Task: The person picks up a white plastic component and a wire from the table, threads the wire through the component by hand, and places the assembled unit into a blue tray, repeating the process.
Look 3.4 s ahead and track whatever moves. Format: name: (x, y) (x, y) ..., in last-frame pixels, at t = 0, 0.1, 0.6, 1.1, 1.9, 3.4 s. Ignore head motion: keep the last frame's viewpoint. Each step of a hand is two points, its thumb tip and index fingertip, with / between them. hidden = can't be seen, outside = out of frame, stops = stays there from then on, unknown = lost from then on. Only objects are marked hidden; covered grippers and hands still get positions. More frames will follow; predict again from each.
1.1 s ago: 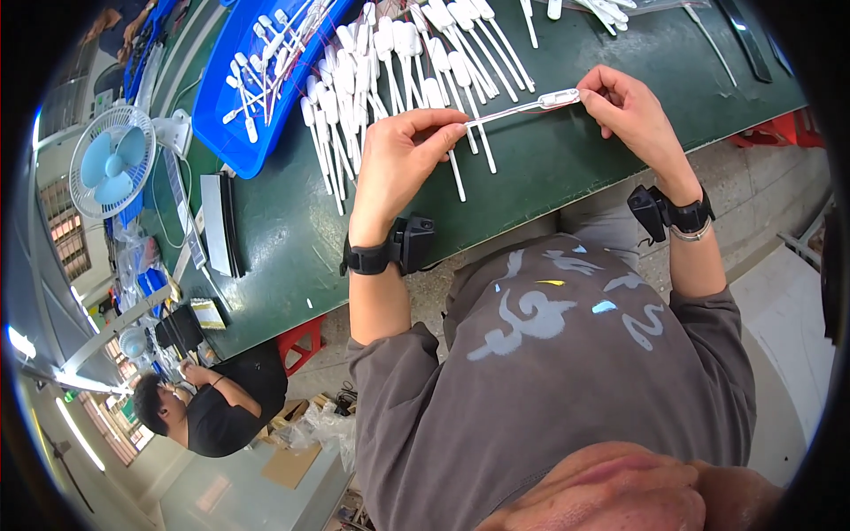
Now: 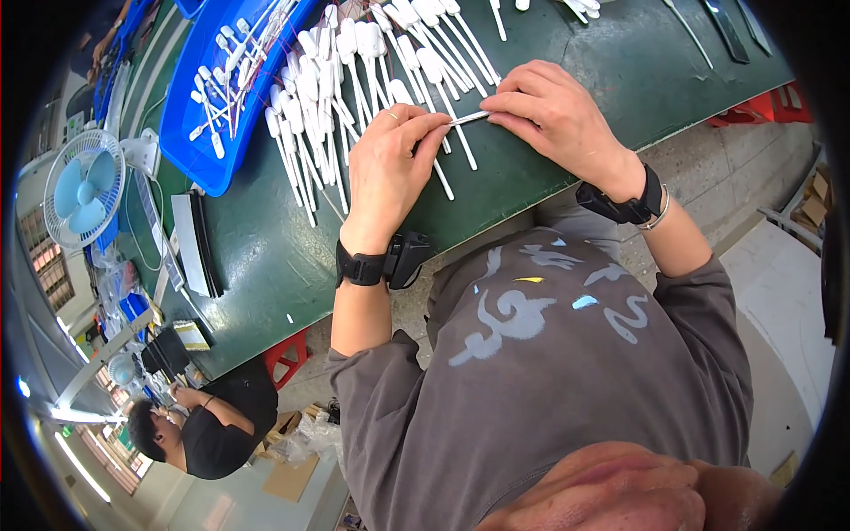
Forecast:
white plastic component with wire: (483, 114) (480, 116) (506, 111) (551, 109) (542, 114) (543, 112)
white plastic long-stemmed shell: (448, 106) (448, 106) (448, 106) (494, 93) (544, 114) (554, 109)
left hand: (442, 132)/(441, 124) (441, 134)/(442, 125) (461, 134)/(457, 128) (501, 124)/(497, 123) (505, 124)/(507, 116) (503, 131)/(513, 115)
right hand: (504, 115)/(496, 102) (500, 116)/(494, 104) (537, 108)/(528, 100) (581, 110)/(580, 104) (568, 119)/(568, 111) (560, 113)/(567, 109)

